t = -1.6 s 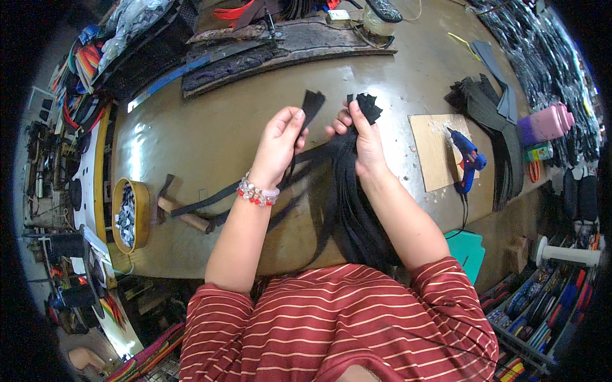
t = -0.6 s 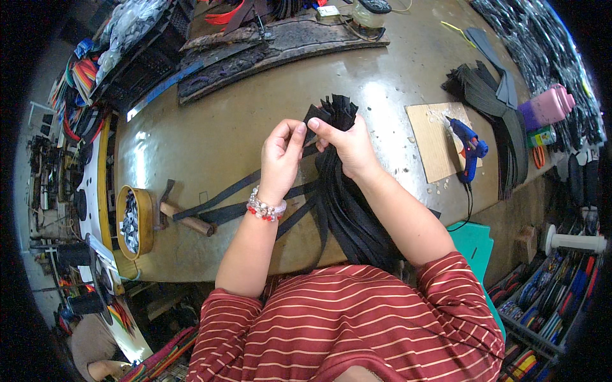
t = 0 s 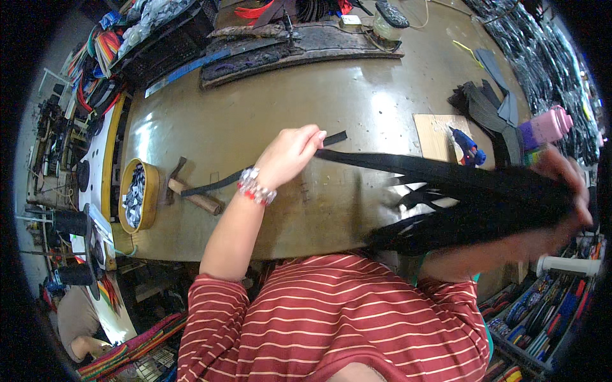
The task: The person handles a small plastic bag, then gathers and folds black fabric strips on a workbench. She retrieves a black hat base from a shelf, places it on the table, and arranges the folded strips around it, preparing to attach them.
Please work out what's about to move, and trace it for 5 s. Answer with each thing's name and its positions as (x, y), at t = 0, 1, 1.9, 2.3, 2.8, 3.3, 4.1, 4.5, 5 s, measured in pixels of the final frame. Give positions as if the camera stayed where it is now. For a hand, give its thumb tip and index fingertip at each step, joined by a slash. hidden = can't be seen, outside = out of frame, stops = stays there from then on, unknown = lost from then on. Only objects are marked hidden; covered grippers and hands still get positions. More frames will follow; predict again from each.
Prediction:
bundle of black fabric strips: (483, 199) (354, 187) (242, 29) (332, 67) (235, 17) (241, 55) outside hidden hidden
left hand: (326, 135)/(318, 142) (382, 218)/(329, 68) (263, 86)/(267, 87) (275, 135)/(275, 125) (252, 64)/(256, 68) (225, 69)/(221, 67) outside unknown
right hand: (584, 211)/(571, 204) (303, 119)/(303, 102) outside outside outside (287, 358)/(264, 327) unknown

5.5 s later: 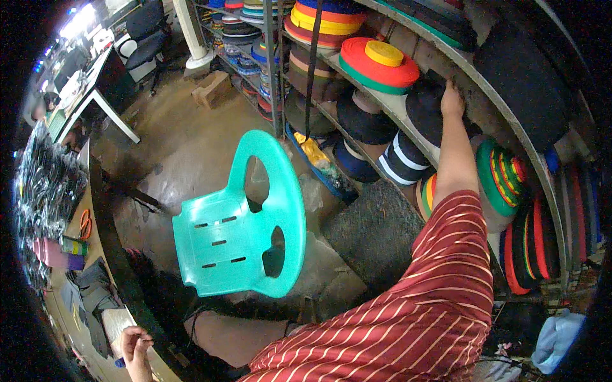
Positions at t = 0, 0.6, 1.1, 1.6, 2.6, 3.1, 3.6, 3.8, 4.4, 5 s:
left hand: (141, 340)/(139, 333) (143, 324)/(144, 312) (149, 324)/(149, 314) (157, 333)/(156, 324) (185, 329)/(181, 322) (179, 332)/(175, 325) (181, 339)/(177, 334) (181, 342)/(178, 336) stops
right hand: (448, 84)/(450, 74) (427, 94)/(443, 91) (436, 94)/(455, 93) (446, 108)/(462, 108) (488, 116)/(489, 116) (486, 108)/(488, 109) (485, 109)/(488, 110) (485, 109)/(489, 110) (479, 99)/(487, 94) (435, 104)/(438, 95)

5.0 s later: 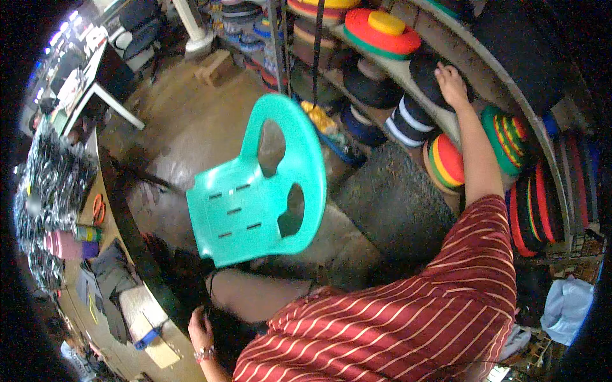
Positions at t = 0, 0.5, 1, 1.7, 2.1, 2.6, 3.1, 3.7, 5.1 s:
green plastic chair: (260, 193) (260, 193) (260, 193) (260, 193) (260, 193) (260, 193) (260, 193) (260, 193) (235, 191)
left hand: (204, 317)/(201, 310) (202, 313)/(199, 306) (205, 318)/(203, 312) (211, 317)/(207, 310) outside unknown
right hand: (437, 70)/(440, 62) (424, 84)/(433, 63) (431, 83)/(429, 66) (434, 90)/(437, 68) (378, 106)/(388, 88) (326, 121)/(334, 101) (317, 115)/(324, 97) (318, 110)/(323, 94) (277, 99)/(274, 90)

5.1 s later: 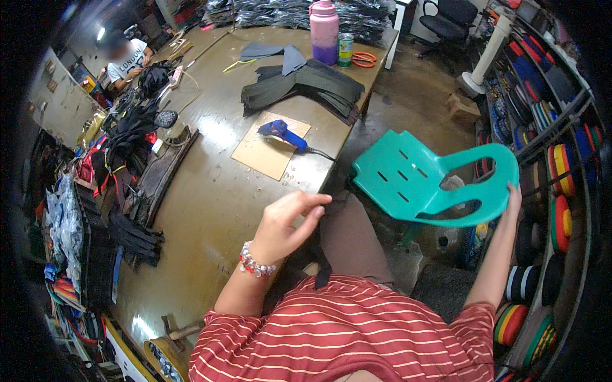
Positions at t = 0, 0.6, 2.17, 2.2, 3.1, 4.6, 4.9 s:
green plastic chair: (435, 181) (410, 147) (378, 108) (376, 110) (378, 87) stops
left hand: (316, 210)/(323, 200) (261, 271)/(263, 264) (244, 271)/(246, 268) (245, 271)/(246, 268) (256, 270)/(258, 266) (268, 254)/(273, 245) (269, 253)/(273, 245)
right hand: (509, 181)/(509, 175) (480, 126)/(484, 132) (403, 73)/(423, 67) (397, 68)/(417, 58) (222, 224)/(218, 222) (210, 236)/(207, 233) (212, 243)/(210, 240)

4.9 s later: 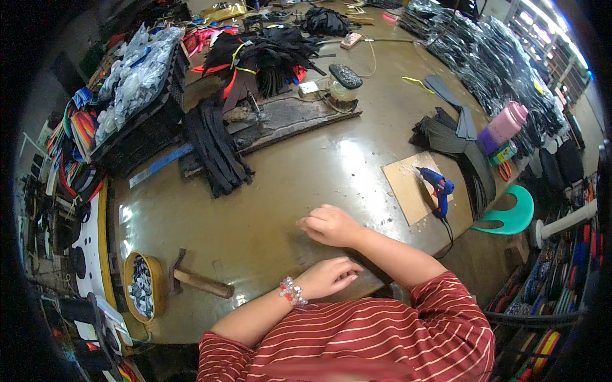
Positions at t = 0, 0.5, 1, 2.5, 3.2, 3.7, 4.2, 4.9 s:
flat roll of black webbing: hidden (446, 78) (446, 78) (385, 93) (386, 106) (386, 106) (386, 106) (394, 92)
wooden cutter board with blue ruler: (277, 119) (277, 119) (277, 119) (277, 119) (277, 119) (273, 122) (282, 139) (281, 140)
left hand: (355, 277)/(360, 271) (349, 275)/(353, 268) (347, 277)/(349, 269) (354, 271)/(357, 265) (347, 261)/(352, 256) (181, 166)/(183, 170) (177, 189)/(185, 191) (170, 202)/(171, 199)
right hand: (305, 228)/(307, 224) (437, 103)/(446, 85) (443, 121)/(455, 125) (368, 114)/(372, 102) (298, 104)/(303, 86) (335, 50)/(345, 59) (353, 64)/(359, 76) (409, 72)/(418, 74)

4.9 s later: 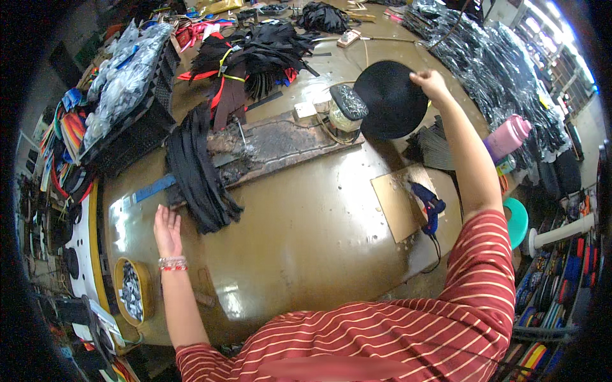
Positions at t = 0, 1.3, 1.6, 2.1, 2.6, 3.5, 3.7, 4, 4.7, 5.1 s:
flat roll of black webbing: (390, 99) (317, 260) (316, 261) (334, 259) (282, 238) (382, 99) stops
left hand: (156, 209)/(158, 204) (303, 291)/(309, 275) (294, 292)/(312, 273) (297, 292)/(312, 274) (224, 221)/(230, 214) (196, 318)/(189, 305) (153, 311)/(141, 300) (212, 284)/(203, 271) (166, 266)/(170, 251) (163, 263)/(160, 248)
right hand: (408, 76)/(417, 79) (348, 252)/(346, 249) (346, 252)/(345, 245) (353, 88)/(355, 84) (333, 256)/(329, 256) (227, 335)/(203, 291) (255, 318)/(246, 296) (332, 255)/(332, 246) (302, 274)/(302, 271) (279, 281)/(278, 272)

